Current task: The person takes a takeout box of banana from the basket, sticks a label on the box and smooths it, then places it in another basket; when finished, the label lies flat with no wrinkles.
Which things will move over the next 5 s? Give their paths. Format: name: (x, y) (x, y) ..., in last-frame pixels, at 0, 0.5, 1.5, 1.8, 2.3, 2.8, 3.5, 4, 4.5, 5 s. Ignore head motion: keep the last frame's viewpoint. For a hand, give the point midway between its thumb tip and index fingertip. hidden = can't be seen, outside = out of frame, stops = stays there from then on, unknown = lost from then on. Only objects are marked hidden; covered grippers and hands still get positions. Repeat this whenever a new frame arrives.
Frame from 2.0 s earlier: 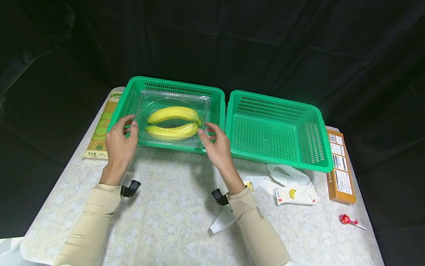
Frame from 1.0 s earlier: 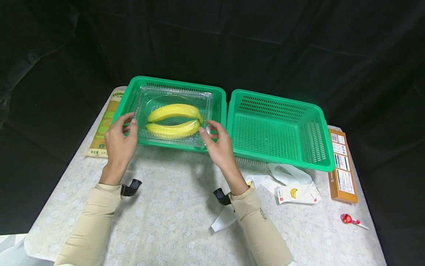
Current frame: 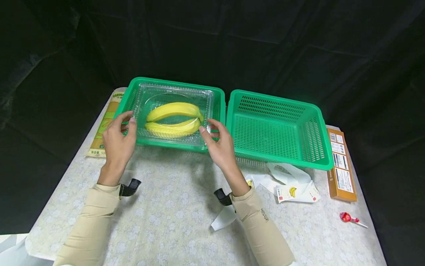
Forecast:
clear plastic box of bananas: (173, 116) (174, 116) (173, 118) (173, 118) (172, 119) (170, 124) (170, 124) (170, 130) stops
left hand: (145, 115) (144, 115) (141, 116) (142, 116) (141, 118) (139, 121) (140, 118) (139, 122) (141, 121) (140, 126)
right hand: (212, 124) (213, 124) (213, 127) (213, 127) (213, 128) (211, 132) (214, 124) (216, 129) (220, 125) (220, 130)

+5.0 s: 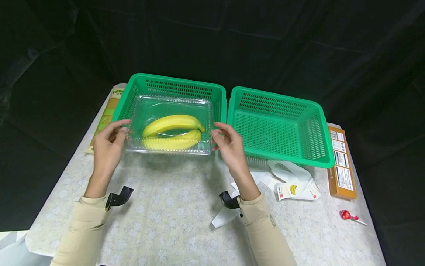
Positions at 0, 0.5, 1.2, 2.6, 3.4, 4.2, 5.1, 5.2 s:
clear plastic box of bananas: (171, 126) (171, 131) (171, 131) (170, 143) (171, 150) (170, 156) (173, 170) (174, 173)
left hand: (140, 124) (138, 128) (138, 128) (138, 132) (140, 137) (140, 142) (144, 152) (146, 154)
right hand: (221, 128) (221, 129) (220, 129) (222, 137) (223, 143) (222, 146) (225, 159) (225, 163)

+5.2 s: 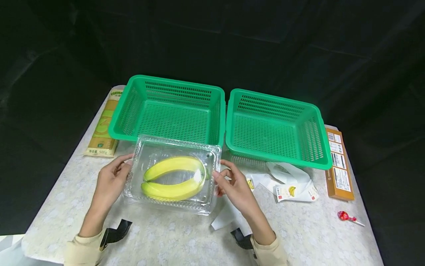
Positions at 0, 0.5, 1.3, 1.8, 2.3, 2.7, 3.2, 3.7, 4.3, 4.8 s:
clear plastic box of bananas: (173, 175) (175, 187) (178, 186) (180, 176) stops
left hand: (145, 156) (152, 166) (158, 166) (160, 157) (162, 157) stops
right hand: (224, 164) (222, 176) (223, 174) (223, 164) (233, 164) (260, 168) (257, 174) (255, 176) stops

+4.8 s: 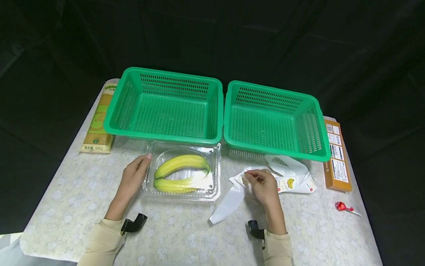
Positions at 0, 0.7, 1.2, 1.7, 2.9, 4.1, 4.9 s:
white banana label sticker: (241, 179) (238, 182) (233, 181) (208, 168) (188, 165) stops
left hand: (161, 154) (161, 153) (160, 152) (172, 155) (193, 171) (193, 174) (194, 163)
right hand: (252, 172) (245, 175) (240, 172) (217, 163) (196, 155) stops

